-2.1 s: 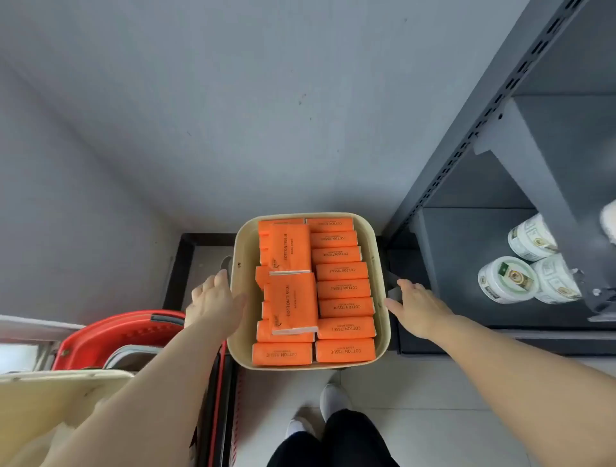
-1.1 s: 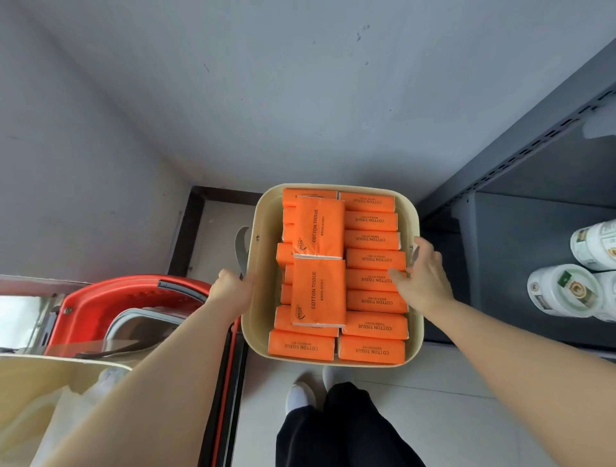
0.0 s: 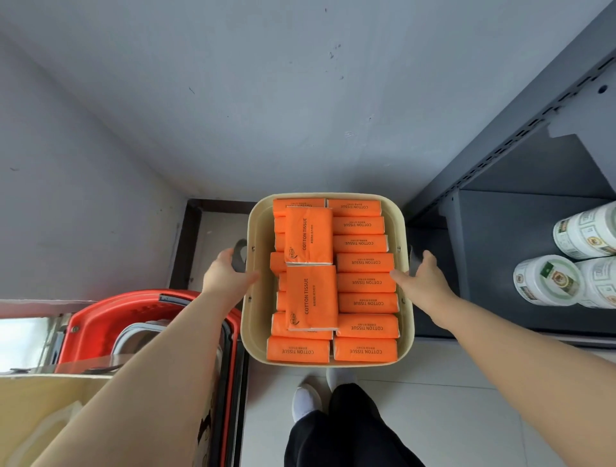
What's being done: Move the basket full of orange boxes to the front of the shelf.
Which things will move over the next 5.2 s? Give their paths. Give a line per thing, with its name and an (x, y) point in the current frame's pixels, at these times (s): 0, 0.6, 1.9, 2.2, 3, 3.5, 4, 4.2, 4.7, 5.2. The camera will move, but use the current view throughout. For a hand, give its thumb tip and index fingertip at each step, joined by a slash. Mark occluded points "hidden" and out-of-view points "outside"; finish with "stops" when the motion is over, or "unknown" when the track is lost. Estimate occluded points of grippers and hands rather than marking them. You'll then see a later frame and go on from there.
beige basket with handles: (327, 280) (333, 291) outside outside hidden hidden hidden hidden hidden hidden
left hand: (260, 272)/(235, 246) (261, 278)/(235, 262) outside outside unknown
right hand: (392, 269)/(423, 249) (382, 288)/(415, 267) unknown

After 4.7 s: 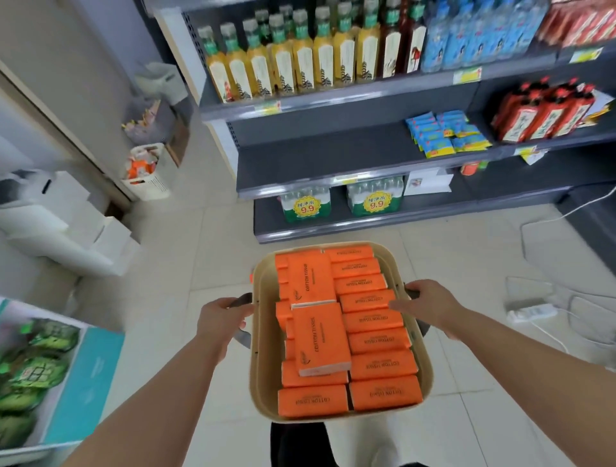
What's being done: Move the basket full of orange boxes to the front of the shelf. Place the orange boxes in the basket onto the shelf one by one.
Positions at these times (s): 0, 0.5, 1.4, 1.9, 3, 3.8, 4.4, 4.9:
beige basket with handles: (339, 332) (313, 238) (387, 194) (382, 213) (382, 237) stops
left hand: (254, 308)/(251, 306) (258, 212)/(254, 214) (339, 185)/(333, 185) (344, 204)/(339, 199) (352, 231)/(343, 231) (365, 209)/(363, 206) (370, 210)/(366, 201) (366, 213)/(364, 208)
right hand: (387, 303)/(399, 306) (352, 216)/(360, 222) (408, 166)/(417, 166) (405, 191)/(409, 195) (400, 220)/(403, 221) (384, 210)/(382, 199) (394, 216)/(392, 207) (388, 216)/(387, 210)

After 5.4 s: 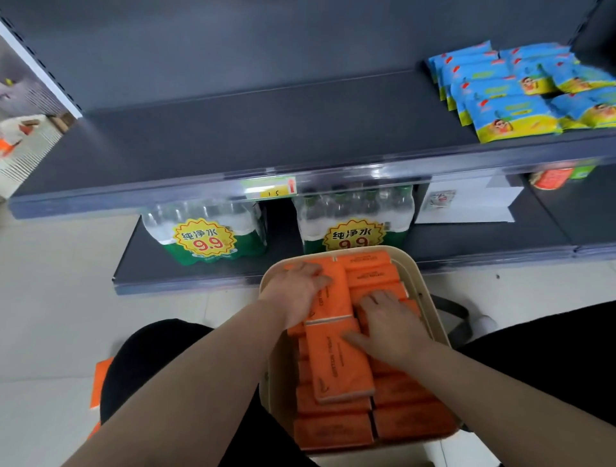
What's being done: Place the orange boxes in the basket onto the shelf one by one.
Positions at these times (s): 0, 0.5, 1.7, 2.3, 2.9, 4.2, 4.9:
orange tissue box: (327, 292) (320, 290) (314, 302) (321, 223) (331, 105) (391, 55) (385, 34)
orange tissue box: (339, 359) (354, 349) (376, 282) (408, 209) (431, 118) (403, 97) (385, 69)
left hand: (309, 294)/(333, 272) (306, 292)/(313, 256) (313, 302)/(306, 269) (309, 225)/(303, 194) (313, 99)/(312, 79) (378, 50)/(393, 26) (324, 47)/(342, 26)
right hand: (340, 333)/(353, 304) (346, 347)/(360, 325) (384, 290)/(374, 258) (424, 214)/(417, 181) (463, 119)/(446, 81) (431, 89)/(412, 61) (406, 46)/(388, 31)

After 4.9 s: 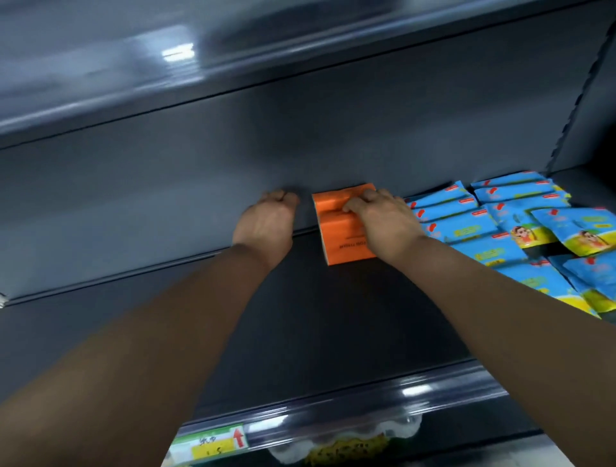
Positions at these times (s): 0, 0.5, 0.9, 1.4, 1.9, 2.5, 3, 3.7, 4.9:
orange tissue box: (348, 234) (343, 225) (350, 209) stops
orange tissue box: outside outside outside outside outside outside outside outside (318, 364)
orange tissue box: outside outside outside outside outside outside outside outside (458, 372)
left hand: (271, 226)/(290, 197) (264, 230)/(277, 207) (256, 266)/(275, 236) outside outside outside outside outside (289, 377)/(285, 323)
right hand: (368, 217)/(344, 198) (363, 211)/(343, 185) (373, 260)/(351, 226) outside outside outside outside outside (512, 396)/(455, 325)

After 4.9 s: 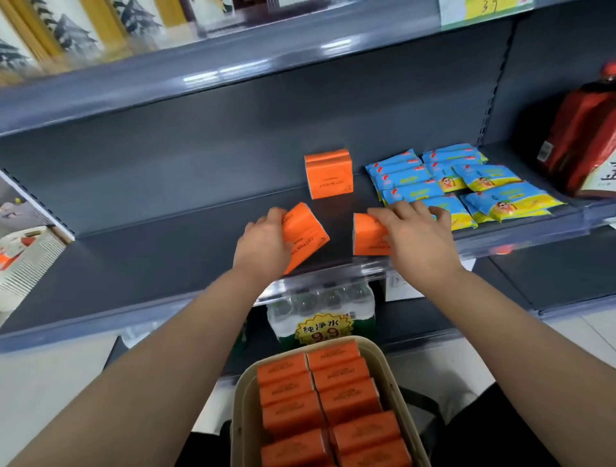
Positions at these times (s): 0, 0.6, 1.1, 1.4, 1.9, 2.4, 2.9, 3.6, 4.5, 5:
orange tissue box: (301, 236) (327, 201) (338, 183) (339, 182) (331, 169) stops
orange tissue box: (375, 234) (356, 229) (353, 226) (354, 226) (339, 203) (336, 198) (337, 193) (338, 182) stops
orange tissue box: (366, 432) (366, 432) (366, 432) (366, 432) (366, 432) (366, 432) (366, 432) (366, 432) (351, 425) (358, 443)
left hand: (285, 240)/(283, 214) (316, 196)/(327, 175) (330, 177)/(333, 157) (331, 177)/(329, 151) (284, 188)/(283, 169) (283, 191)/(284, 172) (274, 210)/(276, 186) (289, 440)/(296, 415) (283, 442)/(287, 438) (283, 448)/(285, 429)
right hand: (399, 241)/(372, 207) (374, 213)/(349, 196) (371, 211)/(349, 190) (372, 209)/(348, 187) (345, 188)/(327, 171) (338, 189)/(323, 164) (342, 206)/(328, 179) (361, 428)/(346, 404) (354, 422)/(343, 400) (365, 437)/(350, 424)

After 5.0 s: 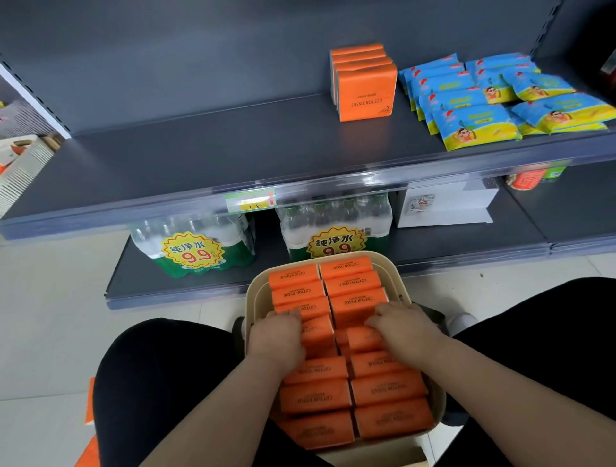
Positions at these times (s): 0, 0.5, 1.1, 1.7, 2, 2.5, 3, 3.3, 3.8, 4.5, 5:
orange tissue box: (313, 334) (319, 258) (358, 110) (378, 97) (375, 93) (368, 80) stops
orange tissue box: (369, 337) (393, 258) (421, 115) (410, 125) (393, 123) (366, 115) (367, 113) (378, 113) stops
orange tissue box: (303, 309) (303, 309) (303, 309) (303, 309) (303, 309) (303, 309) (303, 309) (303, 309) (303, 309) (311, 312) (316, 323)
left hand: (297, 337)/(298, 323) (305, 261)/(305, 243) (339, 103)/(340, 89) (365, 87)/(368, 69) (357, 79)/(349, 57) (307, 96)/(306, 77) (311, 99)/(314, 79) (312, 160)/(318, 137) (297, 308)/(306, 292) (302, 312)/(303, 295) (303, 319)/(309, 307)
right hand: (376, 332)/(361, 322) (400, 257)/(385, 225) (450, 115)/(424, 78) (437, 120)/(412, 86) (415, 113)/(392, 85) (384, 109)/(366, 79) (388, 119)/(370, 76) (383, 174)/(367, 140) (370, 299)/(355, 285) (366, 314)/(356, 298) (373, 304)/(359, 285)

